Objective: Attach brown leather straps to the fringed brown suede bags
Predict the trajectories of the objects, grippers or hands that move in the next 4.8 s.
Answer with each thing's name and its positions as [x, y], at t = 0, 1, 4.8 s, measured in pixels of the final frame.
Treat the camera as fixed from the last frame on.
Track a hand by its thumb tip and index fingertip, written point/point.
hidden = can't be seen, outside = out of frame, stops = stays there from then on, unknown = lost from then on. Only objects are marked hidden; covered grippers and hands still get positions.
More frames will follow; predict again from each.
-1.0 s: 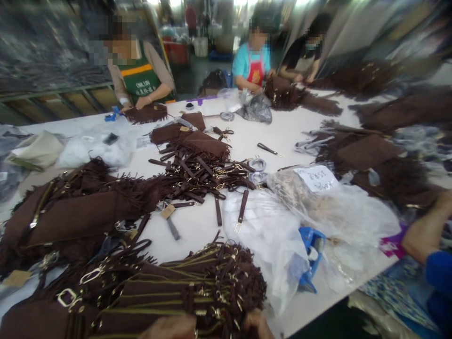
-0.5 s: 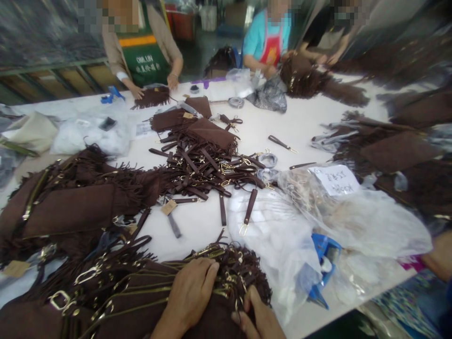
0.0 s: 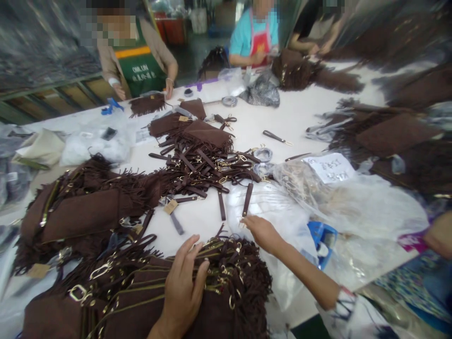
brown leather strap with gold clasp: [248, 200] [275, 291] hidden
left hand: [204, 267]/[205, 250] [218, 301]/[222, 290] outside
right hand: [250, 227]/[244, 226] [240, 258]/[236, 268] unknown

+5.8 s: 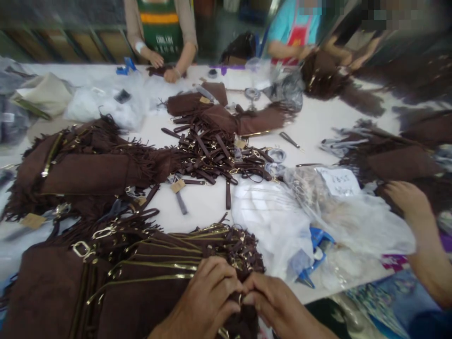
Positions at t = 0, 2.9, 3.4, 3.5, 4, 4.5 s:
brown leather strap with gold clasp: hidden [216, 182] [226, 189] [227, 195] [242, 243] [292, 284]
right hand: [246, 297]/[247, 307] [226, 188]/[220, 185] [222, 190]/[220, 181] [225, 192]/[223, 184] [245, 242]/[237, 244] [258, 315]/[252, 313]

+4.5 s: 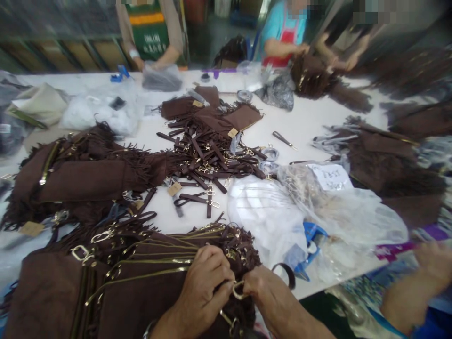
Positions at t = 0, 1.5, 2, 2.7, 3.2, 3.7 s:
brown leather strap with gold clasp: hidden hidden [217, 201] [265, 222] [259, 272] [257, 265]
right hand: [250, 302]/[244, 300] [239, 246]/[239, 260] [215, 204]/[215, 204] [261, 218]/[259, 222] [260, 270]/[247, 264] [259, 261]/[248, 265]

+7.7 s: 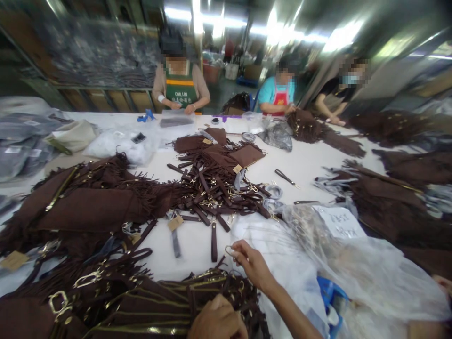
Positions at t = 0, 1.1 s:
brown leather strap with gold clasp: [239, 257] outside
right hand: [235, 251]/[233, 252] outside

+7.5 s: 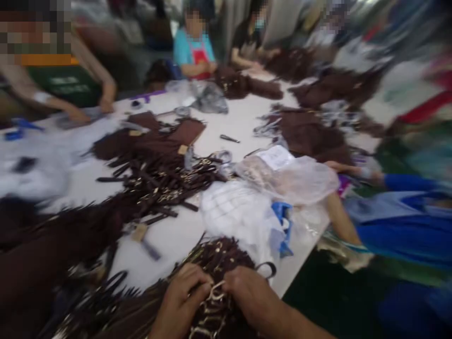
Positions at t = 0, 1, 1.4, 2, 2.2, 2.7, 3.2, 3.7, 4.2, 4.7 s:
brown leather strap with gold clasp: [261, 270] [247, 264] [246, 265] [252, 268] [252, 268] [259, 260] [238, 262] [225, 310] hidden hidden
right hand: [223, 300]/[218, 296] [221, 290]/[214, 296] [221, 289]/[214, 291] [218, 291]/[214, 293] [216, 289]/[212, 289] [221, 277]/[214, 280] [224, 280]/[222, 291] [231, 299]/[234, 313] [222, 280]/[216, 283] [225, 283]/[224, 287]

